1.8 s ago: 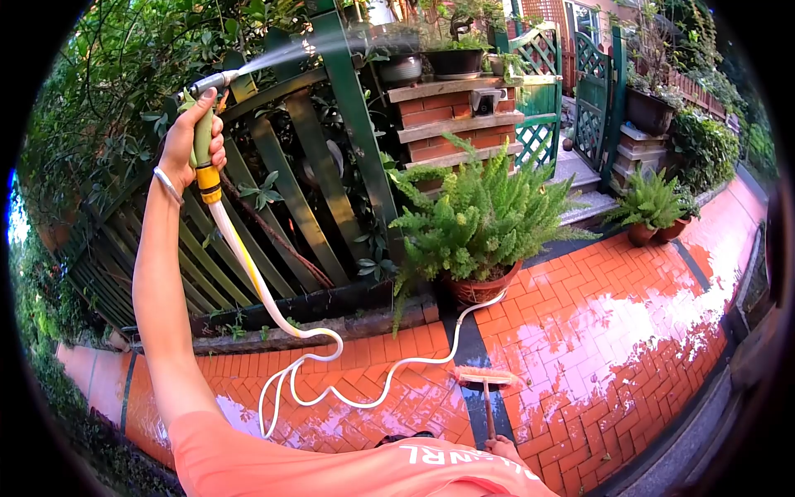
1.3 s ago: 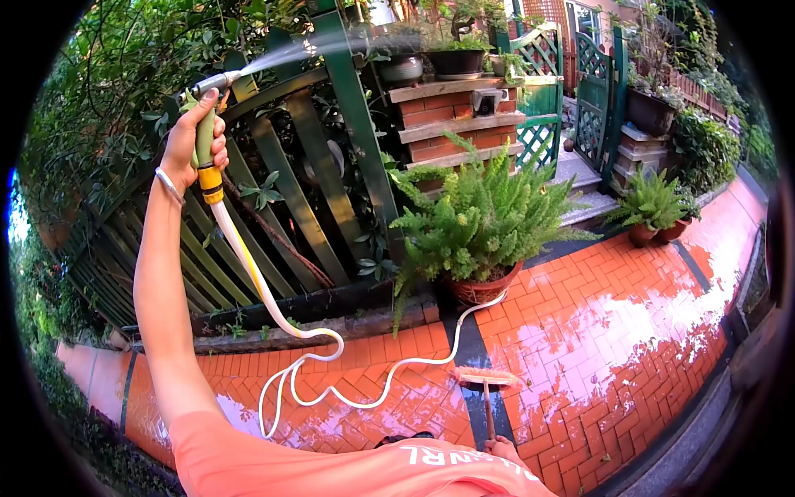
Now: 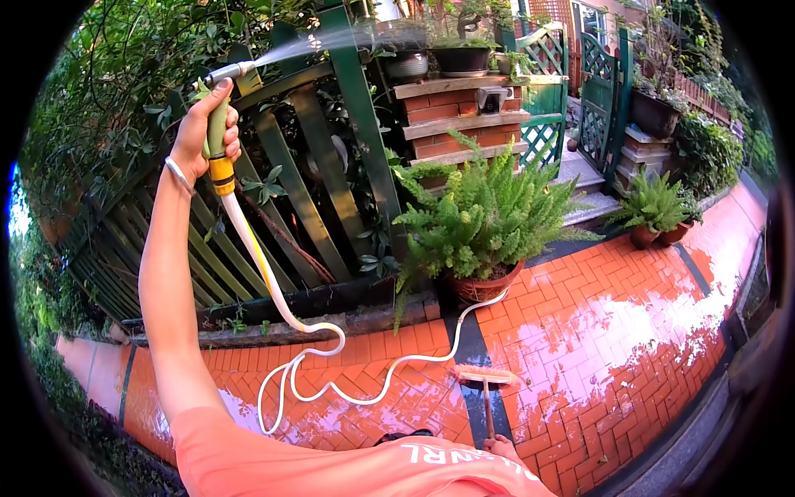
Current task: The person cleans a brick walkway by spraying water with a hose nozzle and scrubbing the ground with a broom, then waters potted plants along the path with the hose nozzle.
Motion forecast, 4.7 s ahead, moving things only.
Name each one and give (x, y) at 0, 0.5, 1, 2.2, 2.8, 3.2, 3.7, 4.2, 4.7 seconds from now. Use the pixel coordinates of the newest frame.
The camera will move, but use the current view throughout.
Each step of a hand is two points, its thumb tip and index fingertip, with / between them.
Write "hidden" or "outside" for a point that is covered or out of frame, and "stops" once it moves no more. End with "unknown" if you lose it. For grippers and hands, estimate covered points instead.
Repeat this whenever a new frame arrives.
green and silver spray nozzle on white hose: (219, 108) (215, 111) (214, 117) (355, 337) (380, 299) (435, 319) (408, 314) (426, 298) (426, 286)
push broom with wooden handle: (487, 401) (486, 401) (484, 400) (471, 385) (496, 346) (514, 336) (502, 338) (507, 334) (521, 329)
left hand: (226, 78)/(227, 120) (223, 81)/(224, 122) (221, 88)/(223, 127) (365, 340)/(355, 353) (384, 302)/(374, 308) (437, 321)/(430, 322) (415, 313)/(404, 318) (431, 300)/(420, 304) (432, 289)/(423, 295)
right hand: (484, 441)/(489, 438) (484, 439)/(488, 437) (482, 439)/(485, 437) (467, 446)/(466, 442) (459, 410)/(472, 405) (493, 368)/(487, 371) (483, 383)/(488, 379) (473, 393)/(488, 383) (477, 366)/(492, 363)

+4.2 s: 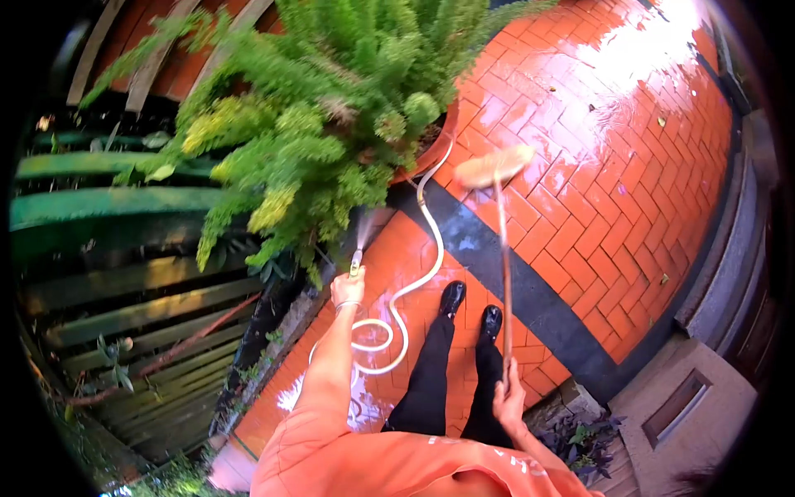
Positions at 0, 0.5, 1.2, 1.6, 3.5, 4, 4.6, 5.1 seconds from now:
green and silver spray nozzle on white hose: (355, 267) (345, 229) (340, 228) (337, 227) hidden (344, 219) (341, 211) (337, 216)
push broom with wooden handle: (504, 248) (516, 212) (508, 238) (507, 235) (484, 150) (520, 150) (499, 173) (498, 169)
left hand: (364, 268)/(355, 278) (355, 225)/(351, 243) (335, 207)/(333, 219) (331, 195)/(333, 205) unknown
right hand: (502, 384)/(516, 358) (488, 327)/(506, 307) (468, 363)/(472, 356) (465, 360)/(468, 355) (489, 233)/(493, 224) (501, 226)/(506, 218) (487, 266)/(488, 260) (489, 259)/(485, 259)

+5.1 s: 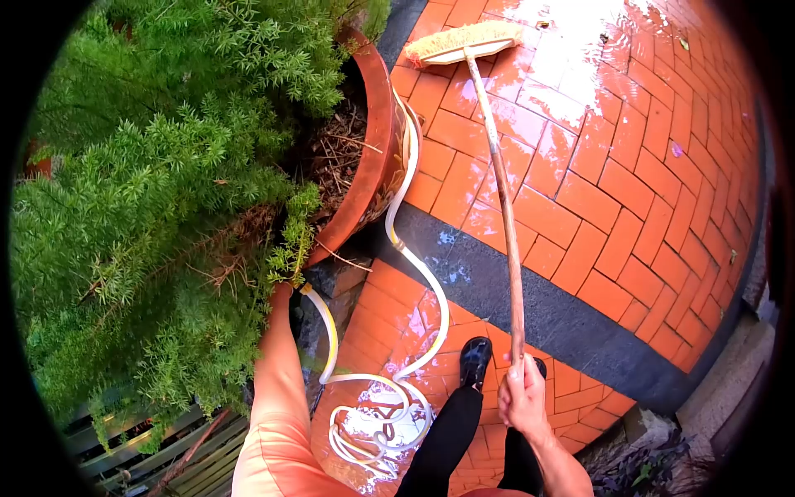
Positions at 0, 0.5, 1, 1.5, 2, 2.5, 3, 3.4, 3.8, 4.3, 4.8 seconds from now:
green and silver spray nozzle on white hose: (301, 285) (302, 285) (307, 295) (335, 315) (388, 372) (384, 387) (377, 416) (374, 421) (453, 470) (367, 444) (414, 462)
push broom with wooden handle: (502, 180) (472, 142) (472, 144) (563, 303) (536, 242) (500, 156) (679, 200) hidden (723, 378) outside (629, 493)
left hand: (296, 268)/(278, 265) (273, 259)/(285, 266) (282, 263)/(297, 275) (346, 310)/(349, 329) (406, 370)/(401, 379) (404, 390)/(396, 400) (406, 422)/(395, 435) (397, 432)/(384, 436) (471, 480)/(449, 478) (389, 454)/(371, 451) (433, 469)/(408, 470)
right hand: (512, 369)/(504, 365) (498, 300)/(498, 296) (508, 303)/(505, 314) outside (538, 440)/(535, 444) (534, 386)/(521, 399) (620, 427)/(597, 450) (716, 421)/(692, 448) outside outside outside

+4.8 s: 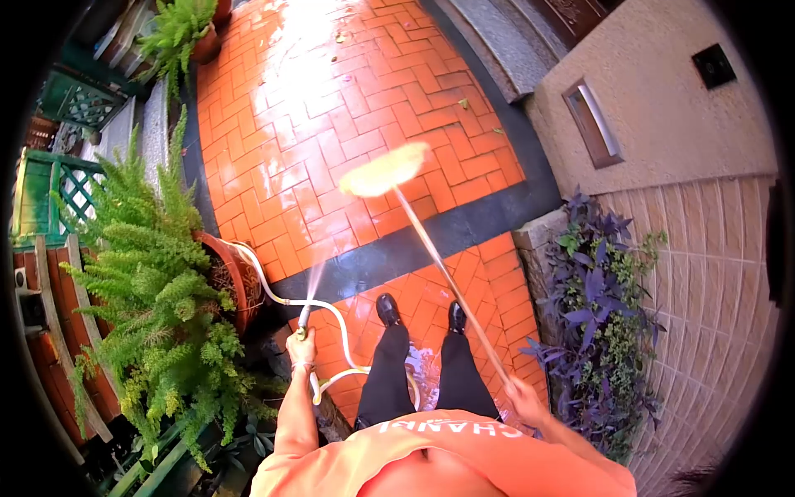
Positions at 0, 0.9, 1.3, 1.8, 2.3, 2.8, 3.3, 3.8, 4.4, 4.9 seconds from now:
green and silver spray nozzle on white hose: (303, 329) (381, 344) (385, 346) (386, 392) (447, 428) (438, 406) (388, 366) (418, 323) (444, 274) (440, 298)
push broom with wooden handle: (437, 258) (525, 345) (519, 295) (523, 413) (553, 359) (543, 310) (560, 261) (492, 60) (579, 217) (568, 195)
left hand: (313, 328)/(311, 339) (391, 341)/(383, 354) (397, 345)/(384, 353) (396, 393)/(385, 397) (456, 429)/(444, 429) (444, 409)/(434, 409) (398, 364)/(391, 371) (427, 318)/(423, 326) (453, 274)/(447, 283) (449, 295)/(444, 302)
right hand: (504, 388)/(499, 384) (556, 434)/(553, 442) (530, 384)/(527, 390) (530, 482)/(526, 490) (554, 413)/(550, 419) (557, 363)/(554, 372) (587, 329)/(588, 340) (529, 100)/(532, 113) (639, 284)/(645, 292) (621, 259)/(626, 271)

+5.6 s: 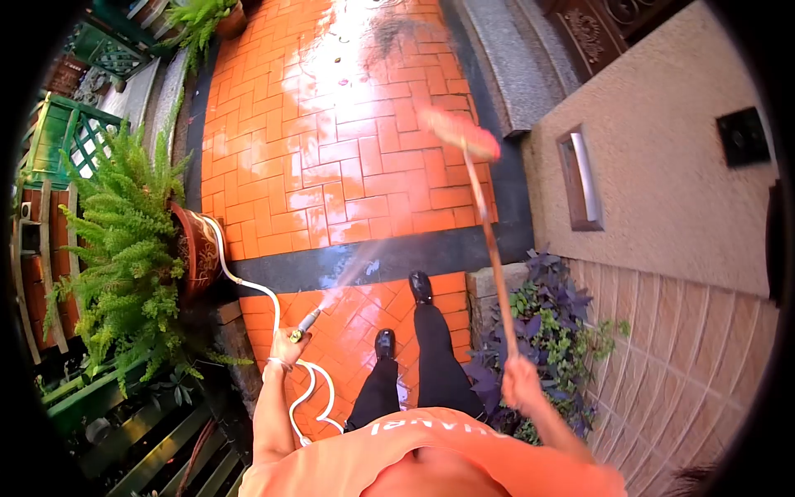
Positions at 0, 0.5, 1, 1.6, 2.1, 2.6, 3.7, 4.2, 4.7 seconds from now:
green and silver spray nozzle on white hose: (299, 332) (319, 323) (295, 328) (288, 317) (279, 271) (260, 238) (256, 135) (275, 84) (261, 65)
push broom with wooden handle: (488, 230) (504, 240) (491, 276) (459, 137) (387, 103) (377, 147) (368, 2) (459, 84) outside
left hand: (309, 337)/(305, 340) (326, 333)/(318, 335) (306, 330)/(301, 335) (299, 315)/(296, 326) (288, 273)/(285, 282) (268, 237)/(265, 247) (266, 132)/(261, 141) (286, 82)/(282, 89) (272, 63)/(267, 69)
right hand: (511, 356)/(509, 367) (511, 319)/(508, 333) (506, 363)/(505, 377) (516, 246)/(514, 252) (434, 165)/(435, 156) (422, 216)/(421, 204) (399, 31)/(398, 31) (497, 131)/(504, 144) (428, 3)/(428, 8)

